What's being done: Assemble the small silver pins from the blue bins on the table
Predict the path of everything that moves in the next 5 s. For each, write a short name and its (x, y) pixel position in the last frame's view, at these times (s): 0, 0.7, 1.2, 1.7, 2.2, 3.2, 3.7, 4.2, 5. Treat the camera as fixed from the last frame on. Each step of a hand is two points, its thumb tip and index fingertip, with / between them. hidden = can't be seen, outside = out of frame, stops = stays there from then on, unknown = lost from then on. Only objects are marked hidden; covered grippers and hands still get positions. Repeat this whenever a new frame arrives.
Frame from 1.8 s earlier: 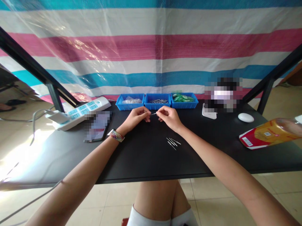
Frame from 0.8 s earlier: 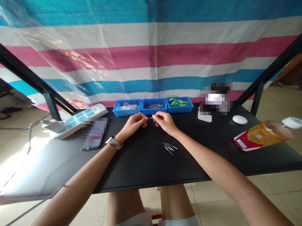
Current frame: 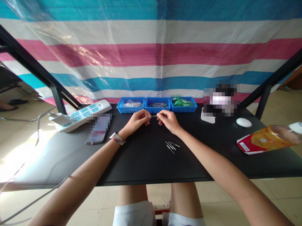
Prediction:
small silver pin: (154, 116) (153, 117) (153, 117) (161, 113) hidden hidden hidden hidden hidden
small silver pin: (175, 144) (175, 144) (175, 144) (175, 144) (175, 144) (175, 138) (156, 121) (156, 122) (157, 118)
left hand: (153, 116)/(150, 118) (153, 116)/(149, 122) (153, 116)/(150, 122) (153, 118)/(151, 122) (154, 124)/(154, 126) (153, 124)/(153, 126) (153, 120)/(154, 121) (155, 123)/(153, 122) (157, 117)/(153, 123)
right hand: (156, 114)/(158, 118) (155, 116)/(157, 118) (155, 118)/(158, 116) (162, 110)/(164, 110) (167, 110)/(164, 110) (182, 140)/(182, 141) (157, 125)/(158, 123) (157, 125)/(160, 123) (157, 119)/(161, 120)

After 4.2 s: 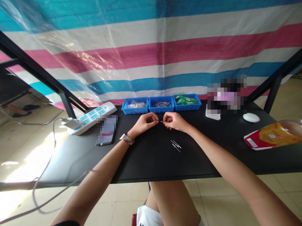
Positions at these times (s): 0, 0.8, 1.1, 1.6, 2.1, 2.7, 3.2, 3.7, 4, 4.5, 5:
small silver pin: (160, 121) (162, 117) (168, 108) (174, 104) (165, 112) (164, 112) (164, 113) (164, 113) (163, 114) (164, 113) hidden
left hand: (160, 123)/(158, 121) (162, 116)/(158, 122) (167, 106)/(161, 114) (174, 102)/(169, 104) (165, 113)/(161, 118) (165, 114)/(161, 116) (165, 112)/(161, 118) (166, 114)/(160, 117) (164, 112)/(159, 117) (165, 113)/(161, 117) (164, 112)/(162, 120)
right hand: (162, 124)/(165, 122) (162, 119)/(165, 118) (168, 108)/(171, 112) (173, 100)/(176, 108) (166, 111)/(169, 110) (165, 110)/(167, 112) (165, 113)/(168, 112) (164, 111)/(167, 112) (165, 115)/(166, 112) (165, 113)/(167, 112) (171, 101)/(173, 106)

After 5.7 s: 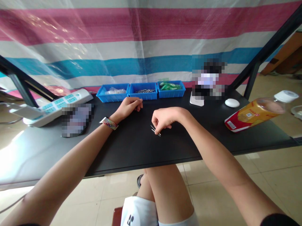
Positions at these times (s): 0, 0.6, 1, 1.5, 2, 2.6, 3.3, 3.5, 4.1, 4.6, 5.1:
small silver pin: hidden (147, 120) (147, 112) (146, 101) (145, 101) (145, 100) hidden hidden hidden hidden hidden
small silver pin: hidden (147, 123) (147, 123) (147, 123) (147, 123) (147, 123) (147, 123) (147, 123) (144, 122) (140, 117) (144, 102)
left hand: (143, 100)/(142, 108) (143, 100)/(142, 108) (144, 103)/(143, 107) (145, 103)/(143, 105) (142, 98)/(140, 104) (143, 100)/(142, 106) (139, 96)/(140, 106) (141, 99)/(139, 104) (141, 97)/(136, 100) (140, 98)/(139, 105) (145, 102)/(143, 106)
right hand: (157, 136)/(161, 131) (150, 122)/(149, 121) (151, 111)/(149, 111) (148, 100)/(150, 99) (145, 98)/(150, 102) (147, 99)/(150, 98) (152, 93)/(151, 91) (150, 96)/(150, 97) (145, 121)/(145, 121) (144, 117)/(143, 115) (144, 103)/(146, 101)

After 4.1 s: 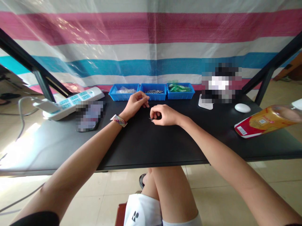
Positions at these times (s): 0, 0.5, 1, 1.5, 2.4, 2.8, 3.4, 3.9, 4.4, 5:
small silver pin: (153, 121) (149, 116) (154, 102) (153, 102) (154, 101) (154, 101) hidden hidden hidden hidden
small silver pin: (152, 119) (152, 119) (152, 119) (152, 119) (152, 119) (152, 119) (152, 119) (150, 117) (153, 102) (153, 100)
left hand: (152, 97)/(146, 100) (151, 99)/(149, 105) (155, 102)/(152, 106) (154, 98)/(151, 108) (151, 99)/(149, 106) stops
right hand: (154, 121)/(153, 120) (153, 116)/(152, 114) (154, 103)/(156, 101) (155, 103)/(157, 103) (155, 101)/(157, 100) (157, 102)/(159, 101) (163, 94)/(160, 94) (149, 118)/(148, 119) (154, 101)/(157, 102) (154, 99)/(158, 101)

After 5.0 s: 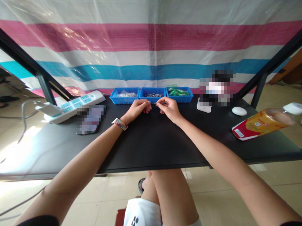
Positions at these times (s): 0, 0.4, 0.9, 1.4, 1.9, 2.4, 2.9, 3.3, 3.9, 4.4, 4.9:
blue plastic bin: (125, 96) (125, 96) (125, 96) (125, 96) (127, 95) (127, 98) (166, 118) (171, 118) (173, 116) (180, 108) (171, 113)
bunch of small clear plastic bags: (126, 95) (126, 95) (126, 95) (126, 95) (131, 95) (141, 108) (159, 132) (165, 133) (169, 134) (170, 130) (172, 132)
left hand: (151, 102)/(151, 109) (153, 104)/(151, 106) (153, 101)/(151, 108) (144, 99)/(144, 101) (126, 103)/(128, 97) (125, 103)/(129, 99) (179, 115)/(169, 117) (164, 107)/(164, 116) (167, 149)/(172, 132) (169, 150)/(176, 130) (177, 142)/(178, 125)
right hand: (155, 103)/(158, 104) (156, 100)/(158, 105) (157, 104)/(159, 104) (166, 95)/(163, 95) (164, 102)/(161, 103) (156, 109)/(156, 109) (179, 112)/(165, 108) (168, 113)/(162, 106) (173, 117)/(165, 107) (181, 107)/(173, 99) (170, 113)/(162, 106)

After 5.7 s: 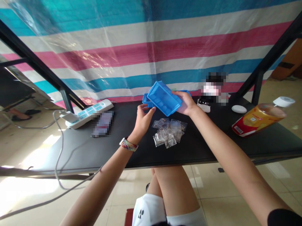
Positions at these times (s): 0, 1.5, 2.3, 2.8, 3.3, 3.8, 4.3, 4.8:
blue plastic bin: (164, 99) (126, 101) stops
blue plastic bin: (147, 100) (152, 106) (153, 109) (151, 112) (152, 110) (171, 102) (193, 115) (179, 114)
pile of silver pins: hidden (156, 107) (155, 109) (153, 112) (154, 113) (178, 103) (196, 118) (184, 117)
right hand: (169, 91)/(164, 94) (165, 103)/(166, 103) (164, 108)/(163, 100) (163, 107)/(163, 105) (162, 102)/(162, 105) (183, 100)/(180, 100) (204, 115)/(203, 113) (191, 115)/(191, 107)

